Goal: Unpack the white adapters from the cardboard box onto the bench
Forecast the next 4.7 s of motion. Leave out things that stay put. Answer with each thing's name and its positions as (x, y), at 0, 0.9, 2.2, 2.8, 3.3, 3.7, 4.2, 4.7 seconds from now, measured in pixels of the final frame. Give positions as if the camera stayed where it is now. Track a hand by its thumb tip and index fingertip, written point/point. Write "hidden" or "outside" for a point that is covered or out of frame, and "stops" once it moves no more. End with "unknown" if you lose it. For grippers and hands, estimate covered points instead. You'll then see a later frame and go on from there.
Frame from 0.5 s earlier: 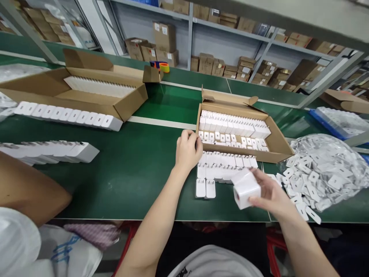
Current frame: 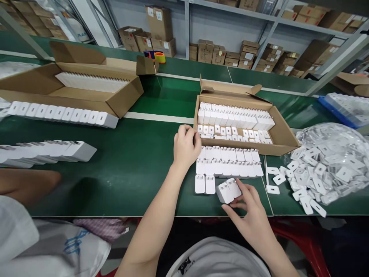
pair of white adapters: (228, 191) (222, 185) stops
pair of white adapters: hidden hidden (204, 133) (203, 134) (204, 133) (203, 129) (211, 126) (254, 196)
right hand: (228, 204)/(236, 179) (228, 196)/(232, 187) (203, 140)/(199, 133) (202, 140)/(196, 134) (204, 141)/(195, 130) (203, 139)/(197, 123) (209, 136)/(209, 118) (250, 201)/(261, 182)

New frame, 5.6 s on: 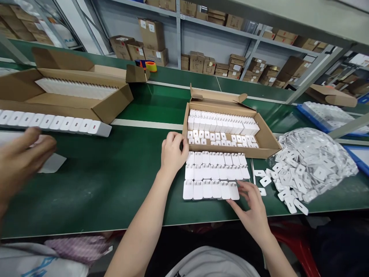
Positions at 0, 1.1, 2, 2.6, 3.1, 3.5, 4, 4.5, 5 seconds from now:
small bunch of white adapters: hidden hidden hidden hidden hidden hidden (228, 128) (231, 123) (259, 193)
right hand: (233, 198)/(237, 184) (216, 128)/(218, 121) (223, 127)/(229, 127) (223, 124)/(230, 124) (224, 125)/(232, 122) (221, 129)/(234, 122) (218, 130)/(233, 125) (225, 123)/(238, 119) (259, 200)/(264, 182)

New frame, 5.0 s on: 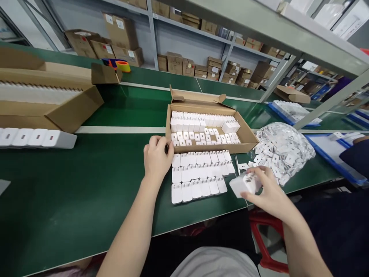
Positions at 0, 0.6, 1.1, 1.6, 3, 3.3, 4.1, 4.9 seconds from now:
small bunch of white adapters: (244, 185) (235, 181) stops
white adapter: hidden hidden hidden (250, 179) (237, 156) stops
white adapter: hidden hidden hidden hidden hidden hidden (231, 124) (223, 128)
left hand: (171, 143)/(170, 146) (172, 144)/(170, 147) (171, 144)/(170, 146) (179, 194)/(168, 176) (171, 163)/(169, 157) (173, 160)/(175, 155) (170, 133)/(173, 132) (174, 142)/(175, 143)
right hand: (245, 191)/(247, 174) (228, 187)/(240, 172) (239, 187)/(239, 174) (249, 183)/(244, 172) (237, 162)/(239, 151) (233, 160)/(236, 153) (237, 128)/(239, 122) (221, 121)/(226, 119)

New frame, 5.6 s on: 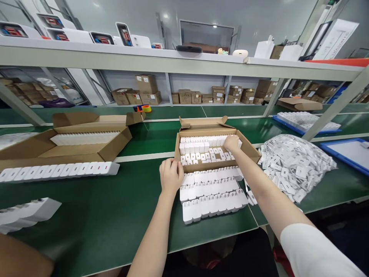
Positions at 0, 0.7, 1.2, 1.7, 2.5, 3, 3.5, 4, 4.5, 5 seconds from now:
white adapter: (229, 142) (229, 138) (253, 181) (246, 180) stops
white adapter: hidden hidden hidden hidden hidden hidden (233, 142) (251, 194) (249, 196) (246, 195)
right hand: (224, 142)/(229, 139) (229, 140)/(232, 135) (254, 178)/(253, 177) (244, 181)/(248, 175) (245, 180)/(247, 177) (231, 141)/(235, 139) (232, 140)/(236, 136) (251, 197)/(258, 197) (244, 206)/(250, 195) (240, 207)/(248, 194)

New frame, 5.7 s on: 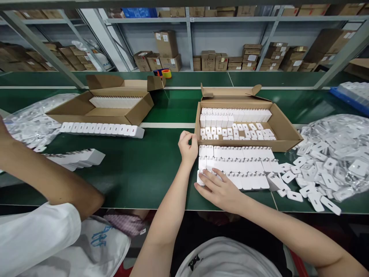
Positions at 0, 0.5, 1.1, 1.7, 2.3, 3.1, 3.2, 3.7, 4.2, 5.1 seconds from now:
right hand: (205, 189)/(198, 184) (213, 185)/(207, 172) (225, 189)/(219, 185) (205, 190)/(199, 187) (228, 185)/(227, 175) (247, 186)/(247, 181) (247, 186)/(248, 181) (258, 187)/(259, 182) (267, 187)/(267, 182) (283, 182)/(288, 166)

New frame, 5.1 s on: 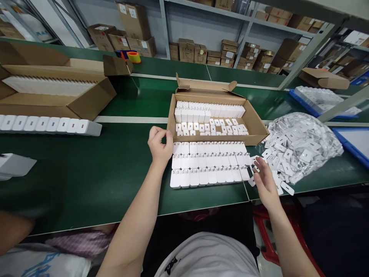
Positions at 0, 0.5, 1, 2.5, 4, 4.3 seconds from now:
white adapter: (244, 174) (244, 175) (244, 175) (258, 176) (247, 181) (247, 181)
right hand: (253, 175)/(257, 160) (240, 175)/(250, 158) (248, 170)/(252, 157) (260, 182)/(260, 167) (195, 125)/(195, 105) (188, 123)/(191, 110)

